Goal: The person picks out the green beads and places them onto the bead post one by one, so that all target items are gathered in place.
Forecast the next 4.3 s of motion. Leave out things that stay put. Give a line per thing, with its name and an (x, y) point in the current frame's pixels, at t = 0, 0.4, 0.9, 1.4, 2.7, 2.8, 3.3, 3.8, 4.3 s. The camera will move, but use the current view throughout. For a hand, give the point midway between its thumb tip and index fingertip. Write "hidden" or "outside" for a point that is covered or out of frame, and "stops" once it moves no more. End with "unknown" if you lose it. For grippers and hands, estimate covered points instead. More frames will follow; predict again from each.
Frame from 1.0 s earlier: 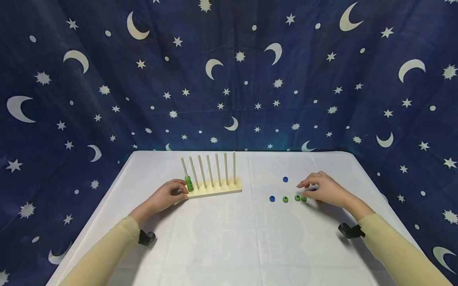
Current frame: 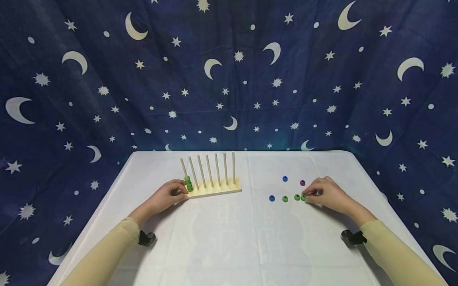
green bead: (303, 197) (303, 197) (303, 197) (303, 196) (297, 182) (296, 180) (288, 170) (274, 164) (260, 156)
right hand: (307, 198) (307, 199) (307, 199) (305, 199) (299, 183) (298, 181) (291, 172) (276, 166) (262, 158)

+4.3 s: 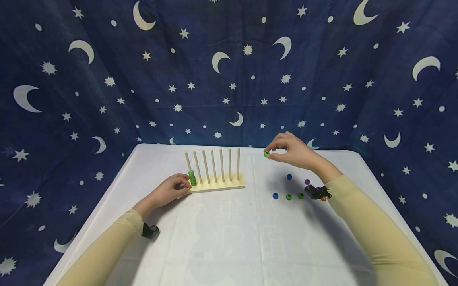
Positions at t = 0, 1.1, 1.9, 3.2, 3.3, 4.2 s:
green bead: (267, 154) (236, 142) (210, 142) (186, 148) stops
right hand: (269, 156) (237, 142) (211, 143) (186, 149) stops

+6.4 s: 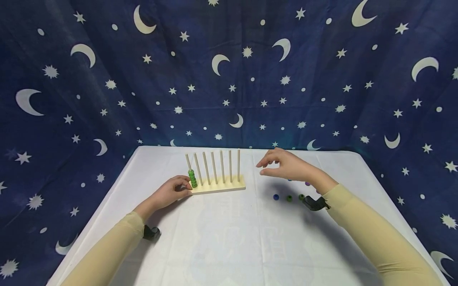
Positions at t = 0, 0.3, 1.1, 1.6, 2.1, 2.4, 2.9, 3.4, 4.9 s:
green bead: (301, 197) (301, 197) (301, 197) (301, 197) (302, 197) (302, 196) (302, 197) (303, 196) (292, 169)
right hand: (261, 171) (277, 186) (307, 199) (307, 198) (306, 198) (306, 198) (306, 199) (306, 198) (295, 171)

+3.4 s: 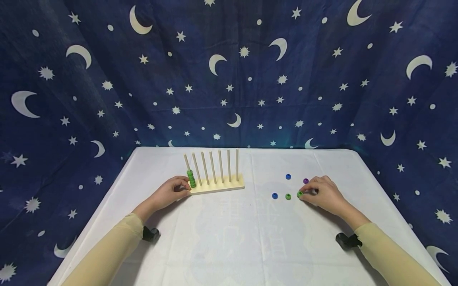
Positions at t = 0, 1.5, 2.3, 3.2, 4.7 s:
green bead: (301, 195) (290, 167) (273, 152) (254, 143) (213, 142)
right hand: (303, 196) (293, 169) (276, 154) (257, 144) (214, 143)

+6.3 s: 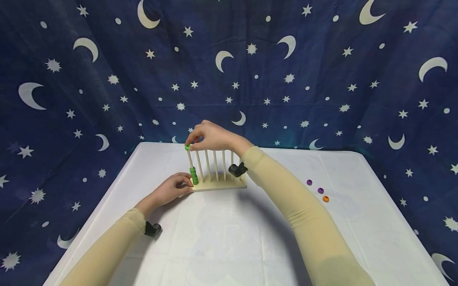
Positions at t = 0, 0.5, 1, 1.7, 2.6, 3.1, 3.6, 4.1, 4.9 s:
green bead: (188, 147) (188, 148) (187, 150) (192, 166) stops
right hand: (189, 148) (189, 149) (188, 150) (204, 141) (263, 161) (283, 179) (291, 188) (295, 197) (294, 198)

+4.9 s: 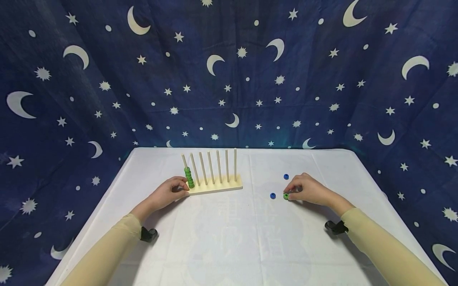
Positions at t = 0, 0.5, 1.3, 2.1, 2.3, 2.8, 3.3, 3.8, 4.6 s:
green bead: (286, 196) (286, 197) (287, 197) (286, 197) (286, 197) (285, 191) (281, 172) (274, 161) (256, 146)
right hand: (289, 197) (289, 199) (289, 200) (289, 200) (289, 200) (288, 193) (284, 174) (276, 162) (258, 147)

